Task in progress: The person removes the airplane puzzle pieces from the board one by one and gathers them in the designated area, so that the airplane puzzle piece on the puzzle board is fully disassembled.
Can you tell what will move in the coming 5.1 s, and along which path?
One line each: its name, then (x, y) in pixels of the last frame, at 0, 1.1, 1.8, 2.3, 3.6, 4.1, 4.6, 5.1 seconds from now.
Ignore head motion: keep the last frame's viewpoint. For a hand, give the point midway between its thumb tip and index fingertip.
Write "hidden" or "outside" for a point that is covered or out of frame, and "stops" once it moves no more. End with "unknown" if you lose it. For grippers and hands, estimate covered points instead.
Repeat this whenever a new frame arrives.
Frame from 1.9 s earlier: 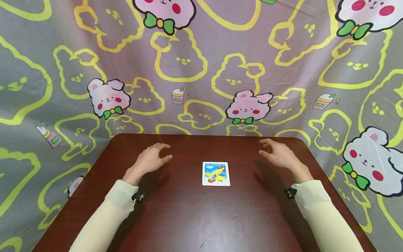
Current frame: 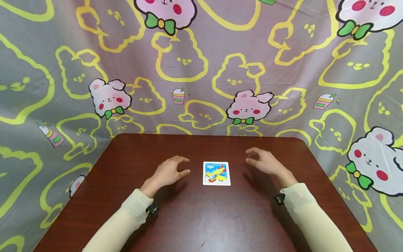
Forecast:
left hand: (189, 166) (200, 177) (204, 182) (207, 182) (212, 188) stops
right hand: (246, 156) (242, 158) (238, 161) (234, 161) (224, 164) (220, 163) (216, 162) (214, 162)

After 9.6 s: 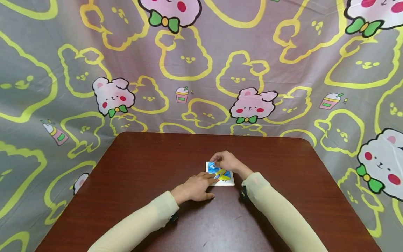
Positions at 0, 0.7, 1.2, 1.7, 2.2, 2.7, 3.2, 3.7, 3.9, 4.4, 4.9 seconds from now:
blue corner puzzle piece with white cloud: (212, 167) (212, 167) (214, 166) (218, 166) (225, 164) (232, 164) (237, 164) (239, 165) stops
right hand: (213, 164) (212, 164) (214, 164) (219, 164) (226, 163) (233, 162) (237, 162) (240, 163) (240, 163) (240, 163) (235, 161)

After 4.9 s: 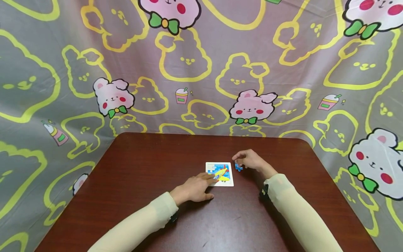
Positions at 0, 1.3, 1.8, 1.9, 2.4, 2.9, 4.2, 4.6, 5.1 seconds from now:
right hand: (234, 161) (221, 163) (220, 164) (220, 164) (218, 164) stops

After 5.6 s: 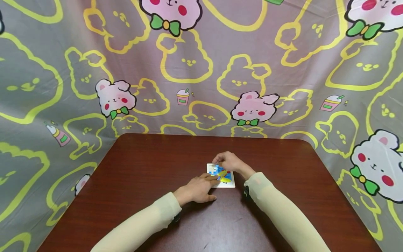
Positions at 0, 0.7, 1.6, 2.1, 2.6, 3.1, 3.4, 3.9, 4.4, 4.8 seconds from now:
blue sky edge puzzle piece: (220, 168) (220, 168) (219, 168) (219, 167) (219, 167) (219, 167) (219, 167) (224, 165) (231, 165) (237, 165)
right hand: (216, 164) (218, 165) (219, 165) (220, 165) (219, 165) (219, 166) (220, 164) (224, 162) (231, 162) (237, 161)

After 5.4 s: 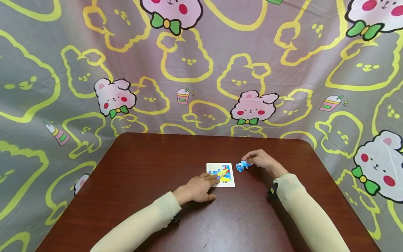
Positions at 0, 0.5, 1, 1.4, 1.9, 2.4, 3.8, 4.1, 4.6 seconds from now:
right hand: (245, 161) (249, 162) (251, 163) (252, 163) (245, 162) (234, 163) (223, 169) (223, 168) (225, 165)

